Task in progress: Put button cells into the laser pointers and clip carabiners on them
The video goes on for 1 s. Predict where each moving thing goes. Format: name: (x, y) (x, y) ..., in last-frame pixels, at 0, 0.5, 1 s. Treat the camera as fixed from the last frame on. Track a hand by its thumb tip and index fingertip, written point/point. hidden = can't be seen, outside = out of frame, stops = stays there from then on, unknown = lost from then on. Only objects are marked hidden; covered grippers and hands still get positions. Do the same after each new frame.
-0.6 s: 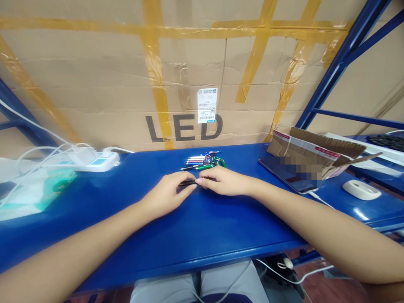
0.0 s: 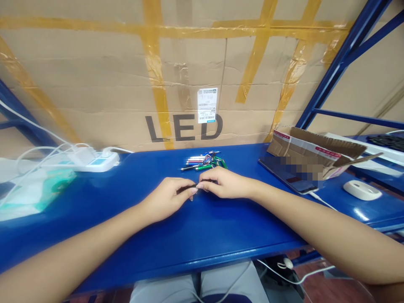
right hand: (197, 186)/(205, 193) (198, 186)/(203, 192) (199, 187)/(198, 188)

